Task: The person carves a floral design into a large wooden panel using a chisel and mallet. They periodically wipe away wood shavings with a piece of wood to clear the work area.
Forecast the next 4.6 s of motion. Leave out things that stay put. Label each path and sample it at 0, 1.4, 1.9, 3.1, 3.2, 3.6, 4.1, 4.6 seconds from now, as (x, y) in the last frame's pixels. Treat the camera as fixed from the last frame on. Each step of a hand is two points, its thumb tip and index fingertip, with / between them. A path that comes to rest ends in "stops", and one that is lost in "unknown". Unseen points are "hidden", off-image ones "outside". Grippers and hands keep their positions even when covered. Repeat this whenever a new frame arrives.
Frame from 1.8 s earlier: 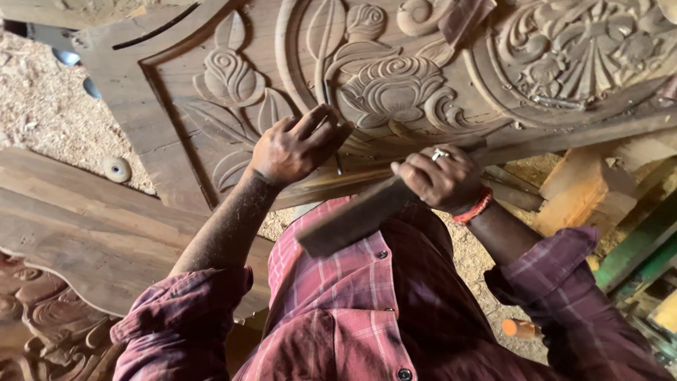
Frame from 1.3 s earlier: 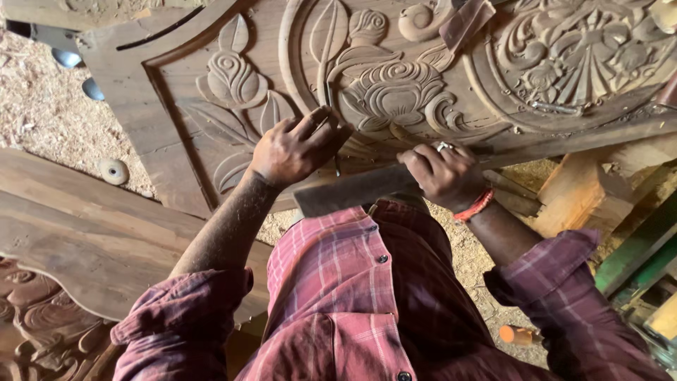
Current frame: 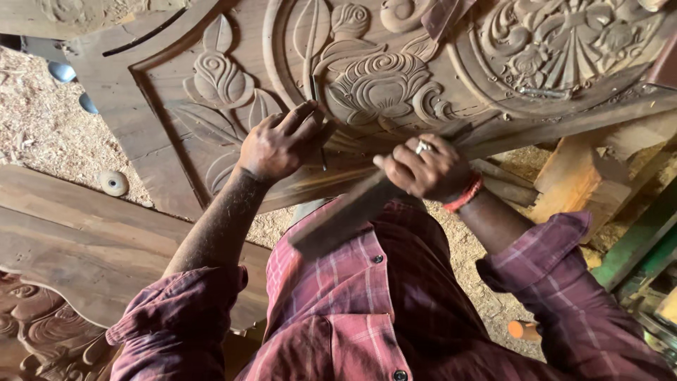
flat wooden mallet: (370, 198) (370, 189) (368, 182) (364, 194) (365, 179) (361, 182) (364, 174) (357, 178)
left hand: (320, 141)/(339, 121) (310, 136)/(334, 117) (309, 135)/(332, 120) (303, 132)/(333, 116) (304, 133)/(333, 116) (301, 131)/(333, 117) (299, 126)/(337, 117) (298, 124)/(335, 116)

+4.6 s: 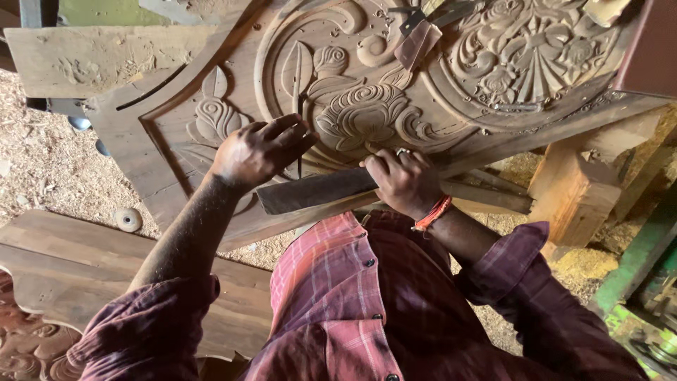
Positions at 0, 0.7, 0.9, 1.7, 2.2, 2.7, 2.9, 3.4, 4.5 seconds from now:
thin metal chisel: (299, 138) (195, 113) (154, 104) (327, 188) (329, 142) (320, 176) (292, 172) (299, 168) (269, 186)
flat wooden mallet: (344, 185) (366, 178) (437, 113) (442, 125) (530, 57) (541, 48) (510, 50) stops
reddish folded sandpaper: (418, 44) (418, 44) (418, 44) (418, 44) (418, 44) (418, 44) (418, 44) (405, 66) (292, 180)
left hand: (286, 139)/(319, 129) (274, 103)/(279, 95) (195, 94)/(202, 98) (332, 187)/(337, 176) (332, 135)/(321, 118) (339, 166)/(332, 165) (300, 171)/(291, 164) (300, 179)/(292, 167) (271, 179)/(266, 171)
right hand: (375, 168)/(374, 162) (388, 165)/(394, 163) (424, 153)/(447, 150) (435, 157)/(446, 150) (506, 106)/(552, 81) (523, 89)/(575, 50) (453, 79)/(441, 41) (402, 77)/(392, 68) (304, 159)/(296, 155)

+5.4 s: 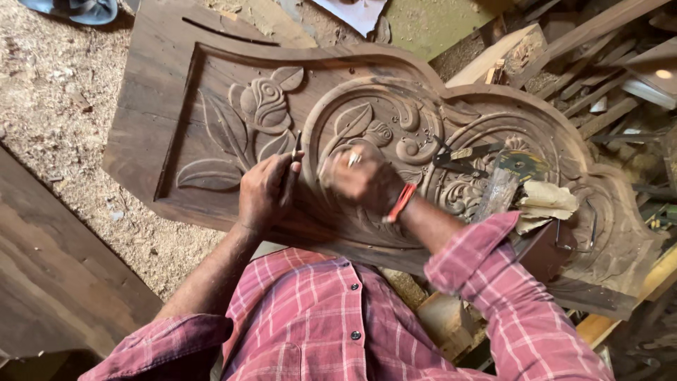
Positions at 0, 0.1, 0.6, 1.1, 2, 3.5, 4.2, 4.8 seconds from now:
thin metal chisel: (291, 167) (293, 162) (293, 163) (295, 167) (300, 166) (305, 160) (304, 163) (289, 161)
reddish folded sandpaper: (328, 178) (334, 145) (330, 174) (318, 171) (335, 136) (358, 128) (354, 134) (331, 187)
right hand: (338, 170)/(330, 167) (345, 163)/(336, 158) (338, 171)/(328, 163) (335, 162)/(327, 159) (357, 124)/(346, 124) (370, 130)/(360, 135) (370, 133)/(359, 134) (352, 193)/(343, 184)

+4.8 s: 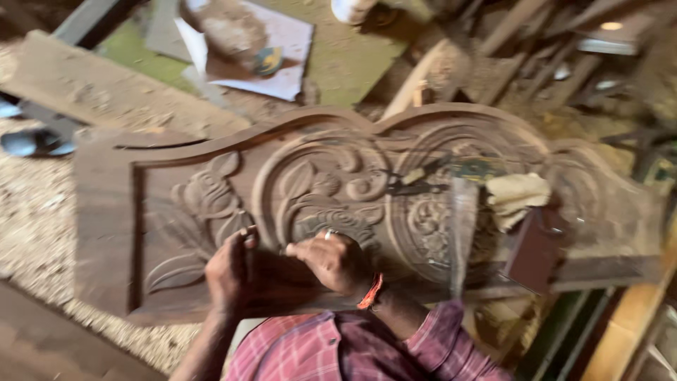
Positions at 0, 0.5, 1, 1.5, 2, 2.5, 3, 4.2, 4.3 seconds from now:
thin metal chisel: (245, 241) (243, 225) (260, 220) (250, 221) stops
reddish folded sandpaper: (294, 251) (444, 250) stops
pale yellow cloth: (516, 196) (531, 182) (569, 185) (402, 241) (380, 242) (364, 250) (437, 271) (384, 183) (392, 186)
left hand: (250, 239)/(248, 231) (252, 233)/(255, 227) (276, 234)/(263, 217) (400, 259)/(387, 228) (370, 254)/(369, 254) (355, 252)/(361, 256) (381, 252)/(378, 268) (273, 278)/(274, 260) (269, 273)/(269, 253)
right hand: (309, 254)/(296, 249) (511, 194)/(527, 183) (580, 197)/(579, 198) (413, 253)/(404, 237) (385, 257)/(390, 245) (377, 293)/(372, 267) (420, 271)/(424, 255) (376, 180)/(375, 169) (385, 186)/(384, 180)

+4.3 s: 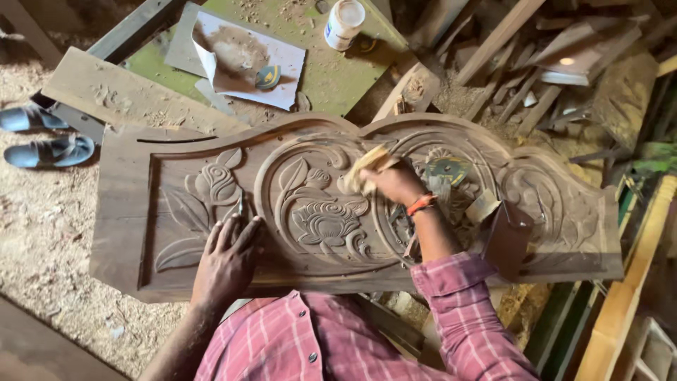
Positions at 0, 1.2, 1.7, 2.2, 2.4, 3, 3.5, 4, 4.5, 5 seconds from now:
pale yellow cloth: (367, 169) (371, 178) (375, 183) (385, 209) (395, 217) (385, 234) (344, 245) (322, 220) (342, 201) (352, 151)
left hand: (259, 252)/(258, 234) (255, 237)/(252, 209) (255, 235)/(253, 207) (254, 239)/(253, 209) (255, 237)/(253, 209) (256, 238)/(256, 213) (248, 246)/(242, 219) (249, 248)/(240, 222) stops
right hand: (362, 172)/(361, 167) (367, 180)/(368, 190) (371, 184)/(371, 187) (377, 213)/(378, 215) (384, 222)/(381, 223) (373, 242)/(375, 251) (341, 245)/(344, 241) (316, 224)/(323, 225) (327, 201)/(333, 198) (348, 152)/(347, 158)

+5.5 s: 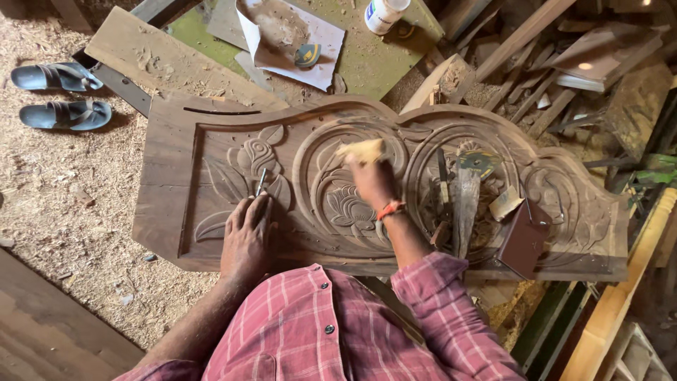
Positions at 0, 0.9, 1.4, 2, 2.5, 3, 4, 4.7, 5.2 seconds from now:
pale yellow cloth: (362, 152) (329, 178) (329, 220) (388, 242) (356, 243) (375, 179) (343, 125) (342, 156) (318, 205)
left hand: (275, 225)/(268, 197) (277, 227)/(270, 200) (277, 223)/(270, 196) (280, 222)/(275, 197) (274, 216)/(269, 191) (287, 210)/(281, 184) (288, 215)/(285, 190) (285, 217)/(283, 192) (282, 219)/(278, 193)
right hand: (358, 152)/(358, 153) (321, 192)/(317, 185) (330, 225)/(329, 222) (386, 256)/(387, 250) (352, 242)/(349, 236) (374, 181)/(372, 180) (339, 128)/(341, 123) (344, 163)/(344, 154) (323, 216)/(319, 210)

